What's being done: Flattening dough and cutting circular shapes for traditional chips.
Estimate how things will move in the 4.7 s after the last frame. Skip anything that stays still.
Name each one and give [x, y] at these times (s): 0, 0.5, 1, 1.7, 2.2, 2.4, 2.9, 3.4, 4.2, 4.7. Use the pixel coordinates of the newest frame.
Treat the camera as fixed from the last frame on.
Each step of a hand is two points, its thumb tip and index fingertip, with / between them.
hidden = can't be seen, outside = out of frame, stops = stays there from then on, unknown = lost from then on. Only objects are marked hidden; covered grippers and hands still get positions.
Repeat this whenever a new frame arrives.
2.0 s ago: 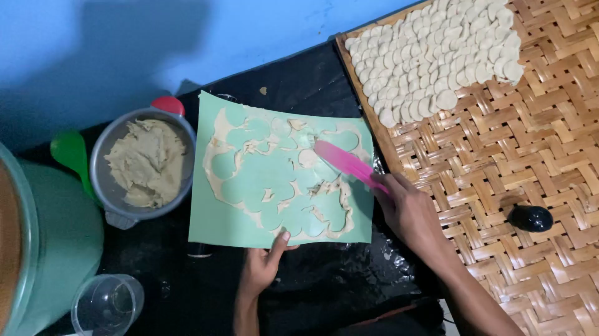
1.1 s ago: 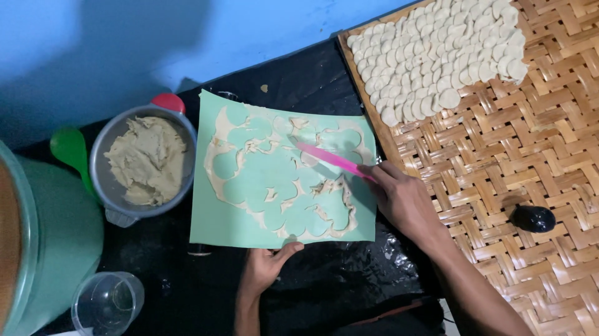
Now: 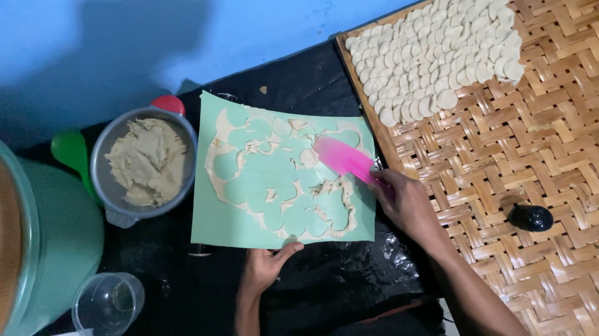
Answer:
light green plastic sheet: [284, 177] [284, 177] [286, 179] [289, 182] [286, 179] [282, 175] [315, 202] [308, 170] stops
pink spatula: [357, 164] [356, 168] [489, 133] [505, 136] [480, 132] [455, 139] [445, 145] [422, 181] [418, 233] [377, 204]
batch of beige dough scraps: [285, 178] [285, 179] [288, 177] [291, 180] [289, 177] [291, 173] [325, 200] [319, 178] stops
small round dough disc: [309, 158] [315, 152] [477, 91] [473, 98] hidden hidden hidden hidden hidden hidden
left hand: [299, 246]/[292, 231] [300, 245]/[291, 229] [299, 248]/[294, 232] [303, 250]/[296, 231] [299, 250]/[292, 231] [284, 242]/[280, 225] [261, 226]/[266, 208] [258, 221]/[240, 203] [291, 273]/[261, 240] [288, 273]/[261, 239]
right hand: [371, 186]/[375, 174] [378, 192]/[372, 192] [491, 162]/[491, 157] [503, 162]/[514, 159] [483, 162]/[493, 149] [465, 170]/[471, 154] [455, 180]/[462, 166] [439, 213]/[443, 195] [439, 256]/[439, 240] [420, 237]/[404, 213]

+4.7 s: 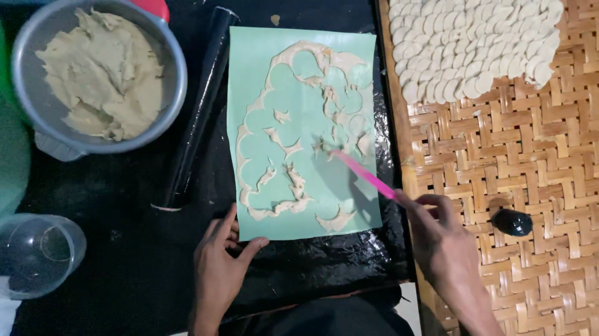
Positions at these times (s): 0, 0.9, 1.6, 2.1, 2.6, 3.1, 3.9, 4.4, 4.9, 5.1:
pink spatula: [373, 180] [330, 209] [352, 209] [410, 229] [394, 165] [395, 174] [403, 137] [360, 140] [379, 136] [401, 120]
batch of beige dough scraps: [304, 140] [303, 131] [304, 128] [309, 126] [314, 124] [312, 126] [312, 122] [306, 125] stops
left hand: [264, 241]/[234, 201] [268, 239]/[237, 199] [269, 241]/[239, 200] [251, 222]/[244, 201] stops
right hand: [410, 219]/[400, 194] [346, 222]/[339, 205] [376, 222]/[356, 233] [440, 270]/[432, 238] [408, 203]/[408, 175] [419, 214]/[412, 185] [416, 170]/[418, 146] [398, 187]/[378, 153] [395, 173]/[393, 145] [413, 157]/[413, 127]

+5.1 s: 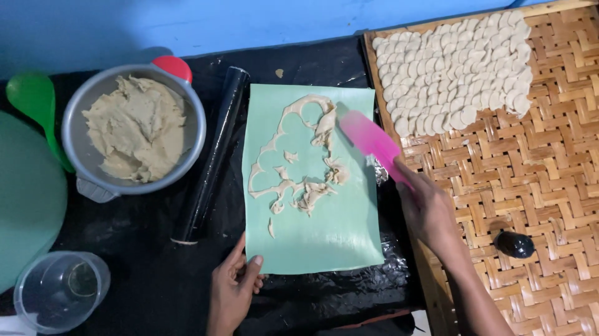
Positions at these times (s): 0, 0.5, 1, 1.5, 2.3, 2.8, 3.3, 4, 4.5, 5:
pink spatula: [387, 156] [339, 170] [345, 124] [328, 194] [352, 197] [328, 226] [314, 243] [329, 219] [370, 198] [325, 211]
batch of beige dough scraps: [303, 166] [297, 178] [309, 168] [311, 189] [303, 190] [290, 200] [295, 196] [301, 187] [307, 188] [296, 187]
left hand: [259, 256]/[245, 232] [259, 255]/[247, 232] [262, 254]/[249, 227] [262, 254]/[248, 229] [261, 250]/[251, 222] [268, 248]/[257, 220] [270, 249]/[256, 220] [271, 250]/[258, 221] stops
right hand: [401, 188]/[398, 162] [374, 191]/[351, 168] [365, 147]/[359, 126] [376, 199]/[339, 187] [371, 225]/[367, 204] [373, 264]/[350, 232] [344, 278]/[332, 246] [357, 244]/[359, 263] [395, 244]/[394, 221] [361, 274]/[347, 227]

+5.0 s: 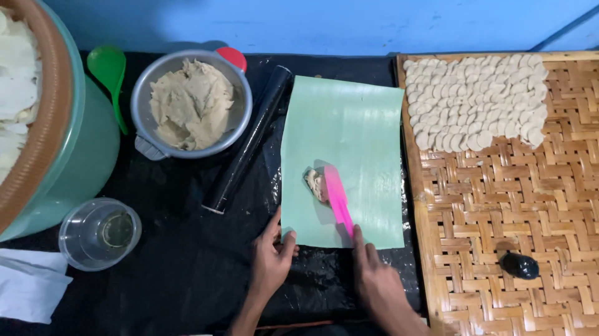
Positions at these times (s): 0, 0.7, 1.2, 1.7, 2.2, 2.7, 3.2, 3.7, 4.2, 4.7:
pink spatula: [342, 209] [349, 227] [333, 206] [331, 206] [331, 197] [366, 223] [362, 225] [420, 183] [433, 168] [429, 166]
black rolling pin: [249, 138] [249, 138] [249, 138] [249, 138] [249, 138] [249, 138] [249, 138] [249, 138] [261, 145] [316, 196]
left hand: [293, 233]/[283, 206] [290, 233]/[279, 205] [294, 233]/[282, 207] [294, 234]/[280, 207] [295, 235]/[283, 208] [296, 233]/[283, 207] [296, 234]/[282, 208] [255, 194]/[234, 171] [255, 201]/[230, 177] [286, 214]/[284, 185]
right hand: [369, 273]/[360, 226] [397, 284]/[369, 238] [369, 256]/[352, 211] [367, 264]/[348, 215] [356, 246]/[344, 201] [382, 271]/[383, 242] [384, 273]/[384, 242] [428, 230]/[435, 205] [433, 210]/[446, 189] [350, 201]/[356, 173]

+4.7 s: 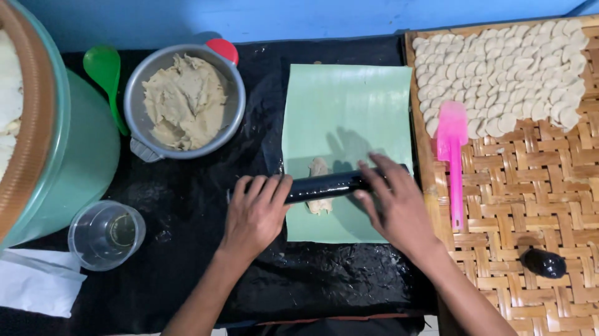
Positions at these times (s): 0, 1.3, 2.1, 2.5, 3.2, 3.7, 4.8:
black rolling pin: [320, 188] [325, 186] [319, 188] [322, 189] [329, 207] [325, 179] [328, 215]
batch of beige dough scraps: [320, 186] [320, 176] [312, 176] [318, 179] [319, 189] [319, 187] [319, 180]
left hand: [290, 206]/[287, 176] [302, 200]/[300, 169] [305, 182]/[286, 148] [310, 178]/[288, 141] [308, 225]/[303, 197] [308, 172]/[290, 139] [303, 229]/[302, 202]
right hand: [357, 193]/[363, 162] [346, 197]/[359, 160] [340, 179]/[346, 145] [345, 174]/[360, 139] [351, 218]/[361, 187] [343, 166]/[347, 133] [347, 229]/[356, 195]

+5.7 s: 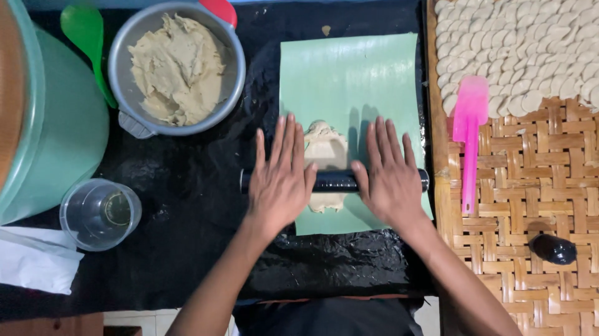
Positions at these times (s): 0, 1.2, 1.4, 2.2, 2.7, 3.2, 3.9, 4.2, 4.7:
light green plastic sheet: [352, 133] [352, 133] [352, 133] [352, 139] [351, 148] stops
black rolling pin: [334, 181] [338, 198] [337, 180] [336, 152] [333, 137] [335, 151] [340, 188] [339, 184] [339, 150]
batch of beige dough scraps: [326, 166] [325, 174] [324, 173] [328, 175] [328, 184] [329, 186] [326, 179] [326, 181] [331, 182]
left hand: [315, 165]/[295, 125] [308, 214]/[304, 180] [320, 176]/[299, 136] [315, 176]/[304, 145] [307, 162]/[304, 128] [312, 184]/[304, 149] [312, 216]/[309, 186] [320, 207]/[305, 171] [325, 127]/[297, 85]
right hand: [355, 162]/[375, 124] [354, 209]/[359, 177] [347, 172]/[357, 132] [348, 63]/[357, 30] [347, 101]/[349, 66] [353, 146]/[360, 106] [373, 216]/[373, 191] [363, 207]/[365, 172] [352, 128]/[365, 87]

